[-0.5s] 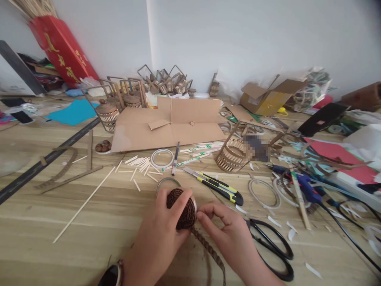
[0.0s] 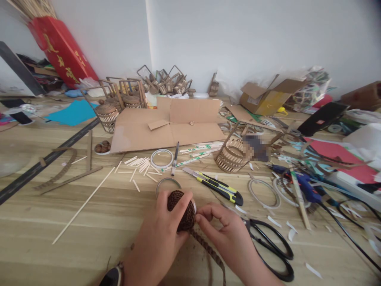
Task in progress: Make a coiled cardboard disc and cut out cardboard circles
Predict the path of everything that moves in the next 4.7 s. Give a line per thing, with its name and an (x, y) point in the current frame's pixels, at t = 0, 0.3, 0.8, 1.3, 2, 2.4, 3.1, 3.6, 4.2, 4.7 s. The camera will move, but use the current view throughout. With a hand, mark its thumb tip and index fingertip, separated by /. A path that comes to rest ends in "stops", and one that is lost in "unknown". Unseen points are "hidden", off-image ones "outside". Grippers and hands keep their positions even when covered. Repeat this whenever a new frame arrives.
coiled brown cardboard disc: (182, 211) (182, 211) (182, 211) (182, 209) (181, 212) (181, 210) (181, 210) (181, 209) (180, 207) (188, 215)
corrugated cardboard strip: (213, 254) (214, 254) (213, 256) (213, 256) (211, 257) (211, 259) (211, 258) (211, 258) (212, 258) (227, 257)
white tape backing strip: (195, 207) (195, 207) (196, 207) (194, 205) hidden hidden (275, 181) (269, 184) (259, 188) (259, 188)
left hand: (174, 225)/(191, 195) (174, 226)/(191, 196) (176, 227)/(192, 195) (175, 223)/(189, 193) (175, 225)/(191, 196) (177, 222)/(192, 194) (179, 221)/(191, 192) (183, 220)/(190, 192) (180, 222)/(185, 189) (184, 230)/(200, 200)
right hand: (199, 214)/(195, 224) (200, 214)/(197, 225) (203, 213)/(200, 225) (201, 214)/(197, 221) (247, 184)/(248, 191) unknown

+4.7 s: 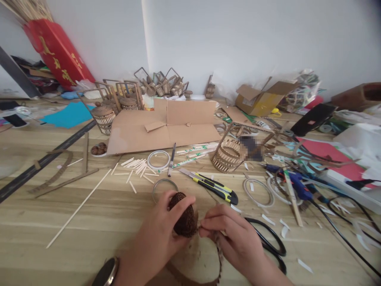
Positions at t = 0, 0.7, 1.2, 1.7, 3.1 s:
corrugated cardboard strip: (220, 254) (221, 248) (213, 250) (243, 232) (234, 207)
left hand: (180, 230)/(195, 200) (172, 228)/(197, 202) (186, 230)/(184, 191) (170, 217)/(197, 200) (172, 219)/(188, 191)
right hand: (212, 220)/(201, 229) (190, 222)/(203, 217) (186, 224)/(198, 230) (193, 219)/(200, 232) (191, 220)/(208, 235)

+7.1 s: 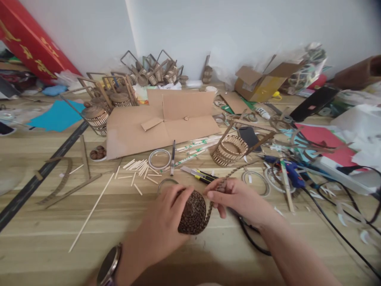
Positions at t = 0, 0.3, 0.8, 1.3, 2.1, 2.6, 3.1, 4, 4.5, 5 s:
coiled brown cardboard disc: (192, 212) (180, 195) (181, 199) (179, 199) (150, 191) (157, 189) (158, 186) (158, 182) (166, 190) (173, 196)
corrugated cardboard strip: (229, 175) (246, 193) (234, 220) (214, 187) hidden hidden (197, 179) (220, 166) (225, 210) (220, 227)
black scissors: (253, 234) (253, 234) (253, 234) (253, 234) (253, 234) (253, 234) (253, 234) (253, 234) (250, 219) (255, 224)
left hand: (182, 223)/(194, 190) (181, 208)/(176, 176) (188, 213)/(181, 182) (188, 206)/(183, 186) (155, 190)/(148, 188) (161, 189)/(153, 175) (171, 185)/(154, 167) (168, 182)/(151, 162) (177, 193)/(156, 169) (186, 207)/(165, 180)
right hand: (203, 198)/(208, 202) (210, 222)/(205, 196) (191, 207)/(190, 208) (191, 195)/(193, 195) (214, 182)/(207, 180) (190, 188)/(187, 187) (190, 200)/(185, 211) (231, 224)/(219, 215) (254, 226)/(242, 215) (249, 223)/(247, 207)

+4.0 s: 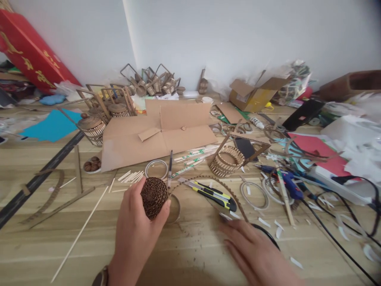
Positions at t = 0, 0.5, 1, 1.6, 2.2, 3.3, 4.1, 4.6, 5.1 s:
coiled brown cardboard disc: (154, 198) (162, 207) (169, 214) (180, 214) (169, 214) (176, 213) (162, 202) (151, 202) (142, 249)
corrugated cardboard strip: (217, 180) (223, 229) (219, 249) (209, 260) (204, 254) (207, 262) (203, 270) (195, 265) (98, 220)
black scissors: (262, 233) (250, 237) (257, 245) (212, 221) (217, 214) (208, 234) (250, 229) (265, 256) (265, 256)
left hand: (164, 197)/(147, 176) (173, 209)/(152, 185) (183, 226)/(161, 197) (187, 227)/(173, 188) (179, 225)/(167, 189) (191, 231)/(175, 191) (173, 208)/(159, 184) (164, 208)/(147, 182) (158, 283)/(135, 207)
right hand: (231, 242)/(218, 232) (255, 243)/(242, 230) (249, 241)/(246, 222) (194, 223)/(200, 206) (212, 212)/(209, 201) (214, 218)/(203, 214) (259, 227)/(244, 213) (212, 268)/(205, 263) (155, 206)/(143, 206)

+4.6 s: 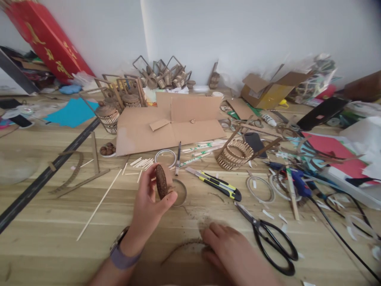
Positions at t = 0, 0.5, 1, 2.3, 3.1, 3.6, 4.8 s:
coiled brown cardboard disc: (163, 182) (158, 215) (170, 230) (197, 233) (195, 216) (199, 221) (191, 208)
corrugated cardboard strip: (199, 241) (115, 195) stops
thin roll of double-sided tape: (175, 192) (175, 192) (175, 192) (193, 187) (182, 182) (184, 185) (176, 185)
left hand: (175, 187)/(159, 166) (172, 241)/(150, 183) (169, 265)/(179, 215) (203, 269)/(202, 209) (195, 236)/(192, 196) (198, 239)/(197, 202) (205, 221)/(193, 186)
right hand: (214, 248)/(208, 242) (165, 188)/(154, 187) (190, 194)/(185, 200) (221, 193)/(217, 183) (218, 185)/(211, 180) (203, 188)/(201, 196) (211, 213)/(220, 189)

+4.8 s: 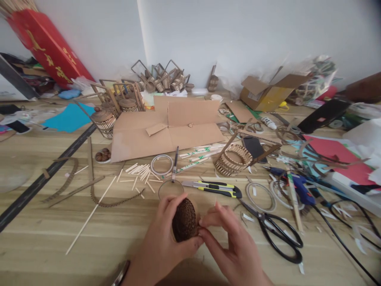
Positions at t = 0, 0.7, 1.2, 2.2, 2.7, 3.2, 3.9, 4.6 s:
coiled brown cardboard disc: (185, 220) (187, 220) (189, 222) (190, 219) (190, 221) (191, 222) (192, 229) (194, 229)
small white piece of tape: hidden (206, 218) (205, 223) (216, 211) (207, 222) (204, 225) (204, 225) hidden
left hand: (199, 235)/(188, 195) (200, 243)/(190, 197) (201, 249)/(193, 200) (200, 243)/(189, 196) (199, 247)/(190, 196) (199, 249)/(190, 197) (199, 258)/(194, 202) (199, 250)/(195, 203)
right hand: (206, 227)/(213, 202) (218, 217)/(211, 215) (212, 219)/(210, 219) (208, 233)/(219, 214) (213, 219)/(210, 220) (207, 222)/(207, 222) (204, 231)/(205, 220) (205, 227)/(207, 231)

